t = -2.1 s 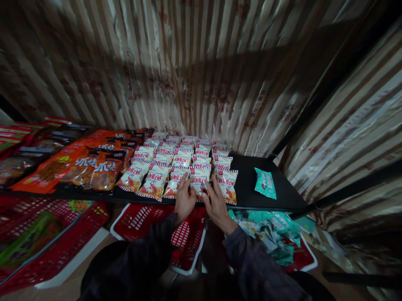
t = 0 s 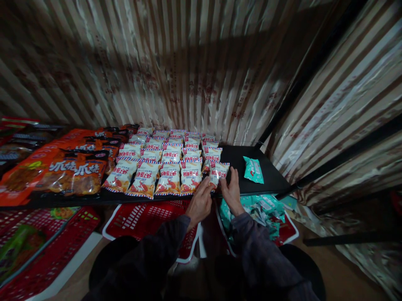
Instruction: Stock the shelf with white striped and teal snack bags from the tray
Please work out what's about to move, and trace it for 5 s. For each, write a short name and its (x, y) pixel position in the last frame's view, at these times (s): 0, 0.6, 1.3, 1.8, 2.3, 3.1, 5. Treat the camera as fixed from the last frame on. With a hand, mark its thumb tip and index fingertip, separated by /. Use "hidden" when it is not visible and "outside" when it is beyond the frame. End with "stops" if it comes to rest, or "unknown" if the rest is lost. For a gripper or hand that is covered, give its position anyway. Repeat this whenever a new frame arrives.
left hand: (207, 196)/(215, 185) (209, 198)/(216, 185) (210, 199)/(215, 185) (206, 192)/(212, 180) (208, 167)/(204, 155) (207, 145)/(204, 142) (201, 139)/(199, 138)
right hand: (222, 177)/(230, 167) (217, 175)/(223, 165) (214, 174)/(221, 163) (214, 171)/(225, 160) (223, 152)/(228, 149) unknown

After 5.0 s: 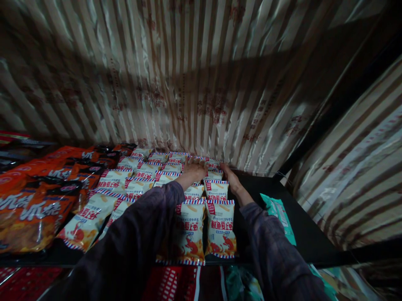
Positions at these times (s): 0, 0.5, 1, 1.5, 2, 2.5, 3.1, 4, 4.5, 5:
white snack bag with striped edges: (220, 227) (220, 227) (220, 227) (220, 227) (220, 227) (220, 227) (220, 227) (218, 223) (218, 222) (218, 219)
left hand: (206, 167)/(205, 164) (205, 169)/(207, 166) (202, 168)/(205, 163) (212, 177)/(209, 171) (216, 224)/(207, 199) (216, 221)/(211, 199) (215, 220)/(211, 198) (223, 235)/(221, 212) (223, 245)/(227, 221) (221, 240)/(224, 217)

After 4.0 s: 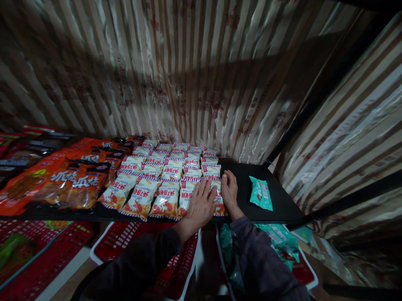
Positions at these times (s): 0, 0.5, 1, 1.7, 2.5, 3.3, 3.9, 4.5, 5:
left hand: (217, 202)/(217, 187) (218, 209)/(221, 192) (216, 207)/(218, 190) (205, 213)/(205, 196) (194, 209)/(199, 193) (189, 205)/(191, 189) (189, 204)/(190, 188) (191, 206)/(192, 190) (183, 204)/(182, 190)
right hand: (225, 176)/(223, 172) (224, 185)/(224, 180) (222, 187)/(227, 180) (222, 192)/(226, 183) (199, 203)/(199, 189) (189, 200)/(192, 187) (189, 198)/(190, 186) (190, 198)/(193, 185) (177, 196)/(180, 181)

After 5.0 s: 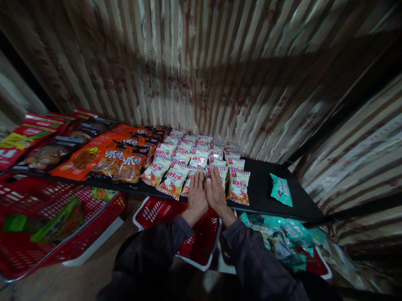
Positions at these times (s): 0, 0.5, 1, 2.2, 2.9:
left hand: (208, 189)/(208, 176) (207, 187)/(206, 174) (203, 189)/(203, 177) (201, 184)/(202, 174) (209, 185)/(210, 175)
right hand: (208, 181)/(208, 168) (206, 182)/(205, 171) (205, 186)/(204, 174) (211, 192)/(210, 180) (212, 187)/(212, 176)

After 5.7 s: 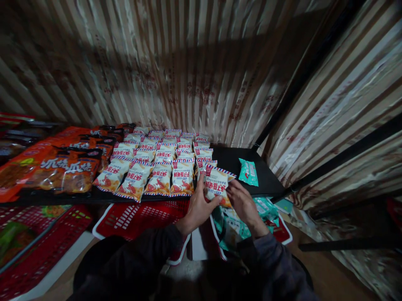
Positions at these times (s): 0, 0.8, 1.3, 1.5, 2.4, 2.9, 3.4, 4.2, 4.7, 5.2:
white snack bag with striped edges: (217, 186) (208, 182) (210, 185) (212, 186) (211, 179) (203, 173) (203, 171) (199, 167) (198, 171) (196, 172)
left hand: (219, 197)/(202, 171) (209, 192)/(197, 166) (210, 197)/(203, 173) (213, 199)/(206, 174) (210, 181)/(211, 179) (204, 174)/(200, 168) (198, 175)/(190, 159) (195, 172)/(191, 160) (200, 171)/(196, 161) (201, 173)/(198, 168)
right hand: (230, 186)/(226, 180) (219, 170)/(218, 172) (222, 169)/(221, 171) (223, 168)/(222, 171) (224, 167)/(219, 170) (211, 178)/(207, 172) (213, 174)/(210, 171) (206, 182)/(206, 166) (205, 191)/(200, 171) (196, 198)/(191, 180)

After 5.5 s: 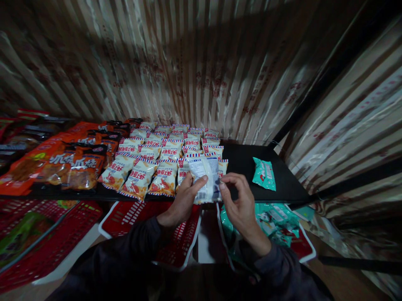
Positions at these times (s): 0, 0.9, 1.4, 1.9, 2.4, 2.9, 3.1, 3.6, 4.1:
white snack bag with striped edges: (205, 178) (219, 191) (221, 191) (218, 192) (208, 183) (203, 178) (204, 178) (212, 173) (216, 174)
left hand: (208, 176)/(205, 172) (220, 189)/(220, 181) (222, 192)/(223, 185) (218, 185)/(220, 182) (207, 174)/(207, 174) (202, 171)/(202, 168) (198, 171)/(203, 172) (196, 174)/(205, 168) (201, 177)/(202, 166)
right hand: (222, 185)/(220, 180) (229, 173)/(227, 172) (234, 172)/(232, 174) (231, 173)/(228, 174) (223, 179)/(227, 166) (215, 187)/(209, 177) (217, 188)/(210, 175) (207, 195)/(217, 167) (215, 186)/(222, 166)

